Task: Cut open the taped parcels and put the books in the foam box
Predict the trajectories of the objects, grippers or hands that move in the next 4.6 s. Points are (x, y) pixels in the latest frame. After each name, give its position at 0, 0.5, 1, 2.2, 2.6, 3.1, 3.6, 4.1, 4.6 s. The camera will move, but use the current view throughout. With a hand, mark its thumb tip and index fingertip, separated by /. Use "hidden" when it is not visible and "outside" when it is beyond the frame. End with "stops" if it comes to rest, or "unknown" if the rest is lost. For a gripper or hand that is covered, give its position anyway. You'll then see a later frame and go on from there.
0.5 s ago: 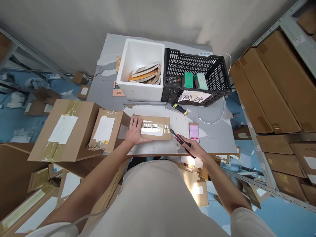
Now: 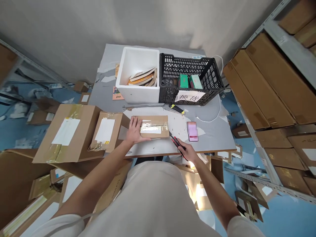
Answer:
red and black utility knife: (177, 144) (172, 141) (166, 127) (178, 126) (178, 134) (177, 134) (179, 137) (177, 144) (171, 137)
left hand: (150, 139)/(142, 119) (135, 116)/(137, 114) (136, 140)/(137, 141) (137, 132)/(134, 131) (148, 140)/(141, 122) (151, 139)/(142, 122) (152, 138)/(141, 121) (151, 137)/(141, 121) (140, 140)/(131, 130)
right hand: (179, 149)/(177, 140) (173, 139)/(173, 138) (165, 125)/(167, 125) (176, 126)/(177, 124) (176, 134)/(178, 128) (176, 136)/(175, 128) (177, 139)/(174, 130) (174, 144)/(173, 135) (166, 140)/(171, 136)

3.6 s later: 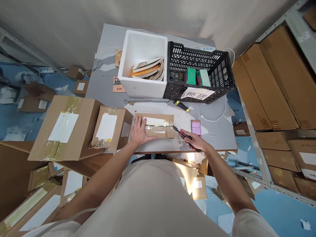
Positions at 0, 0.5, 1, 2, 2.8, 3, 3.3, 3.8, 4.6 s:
red and black utility knife: (185, 137) (183, 145) (177, 137) (177, 140) (179, 115) (158, 119) (154, 120) (154, 118) (157, 119)
left hand: (156, 137)/(146, 119) (156, 136)/(146, 118) (143, 138)/(134, 126) (142, 144)/(140, 137) (147, 132)/(146, 124) (149, 133)/(150, 126) stops
right hand: (183, 139)/(180, 129) (180, 145)/(178, 134) (171, 140)/(176, 136) (171, 144)/(175, 142) (175, 120)/(178, 117) (164, 124)/(159, 116) (157, 123)/(145, 120) (158, 123)/(146, 119) (162, 122)/(150, 119)

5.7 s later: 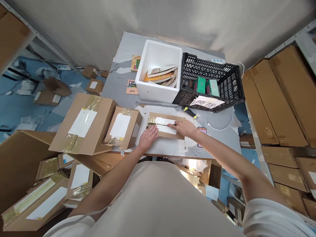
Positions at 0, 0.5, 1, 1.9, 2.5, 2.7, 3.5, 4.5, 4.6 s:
red and black utility knife: (175, 124) (200, 134) (198, 138) (195, 142) (188, 142) (188, 132) (184, 153) (196, 132) (196, 136)
left hand: (158, 136)/(159, 130) (158, 136)/(159, 130) (163, 140)/(160, 117) (164, 137)/(160, 113) (164, 129)/(159, 115) (154, 126)/(153, 122) (159, 117)/(159, 109) (157, 134)/(153, 122) (164, 138)/(160, 121)
right hand: (180, 128)/(169, 126) (209, 140)/(194, 132) (195, 141)/(194, 132) (194, 144)/(191, 135) (187, 139)/(188, 136) (184, 130)/(187, 128) (184, 149)/(182, 150) (193, 132)/(193, 128) (194, 137)/(194, 130)

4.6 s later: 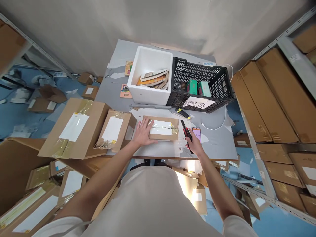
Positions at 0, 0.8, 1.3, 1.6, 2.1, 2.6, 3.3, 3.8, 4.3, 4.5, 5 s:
red and black utility knife: (187, 135) (178, 133) (179, 142) (186, 145) (182, 137) (184, 145) stops
magenta books: hidden hidden hidden hidden hidden hidden (165, 124) (165, 124) (165, 124) (165, 124) (150, 130)
translucent white wrapping sheets: hidden hidden hidden hidden hidden hidden (158, 126) (158, 126) (158, 126) (158, 126) (151, 128)
left hand: (156, 139)/(152, 122) (159, 138)/(155, 121) (160, 139)/(154, 121) (159, 139)/(156, 124) (157, 146)/(158, 136) (157, 147)/(158, 136) (150, 120)/(151, 115) (154, 133)/(151, 114) (136, 131)/(147, 112) (139, 134)/(152, 116) (142, 134)/(152, 116)
right hand: (186, 137)/(187, 130) (182, 143)/(181, 132) (182, 151)/(182, 139) (185, 149)/(187, 144) (183, 141)/(184, 137) (167, 125)/(164, 119) (168, 139)/(166, 130) (165, 154)/(166, 148) (166, 154)/(166, 149) (167, 153)/(167, 147) (159, 131)/(152, 122)

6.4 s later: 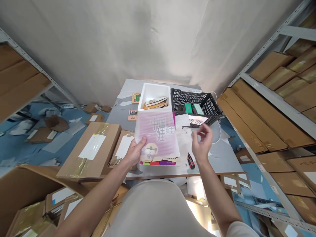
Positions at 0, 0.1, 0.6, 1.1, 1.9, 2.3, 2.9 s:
magenta books: (158, 141) (157, 141) (151, 151) (164, 137) (156, 130) (159, 132) (159, 131)
translucent white wrapping sheets: (156, 135) (155, 135) (141, 131) (114, 136) stops
left hand: (147, 137)/(148, 134) (146, 137)/(148, 135) (133, 139)/(137, 139) (120, 139)/(102, 128) (139, 144)/(139, 139) (141, 147)/(143, 143) (147, 148)/(160, 148)
right hand: (189, 132)/(196, 123) (179, 138)/(181, 128) (168, 144)/(163, 141) (175, 142)/(178, 133) (178, 121)/(175, 114) (177, 117)/(178, 113) (173, 116)/(173, 112)

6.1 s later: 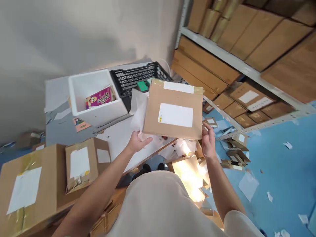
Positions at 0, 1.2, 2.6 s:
small flat cardboard parcel: (174, 111) (202, 152) (205, 184)
translucent white wrapping sheets: (140, 115) (175, 138) (194, 162)
left hand: (152, 140)/(150, 131) (184, 143)/(180, 142) (175, 162)/(174, 156)
right hand: (200, 136)/(202, 125) (231, 152)/(227, 164) (207, 183)/(205, 180)

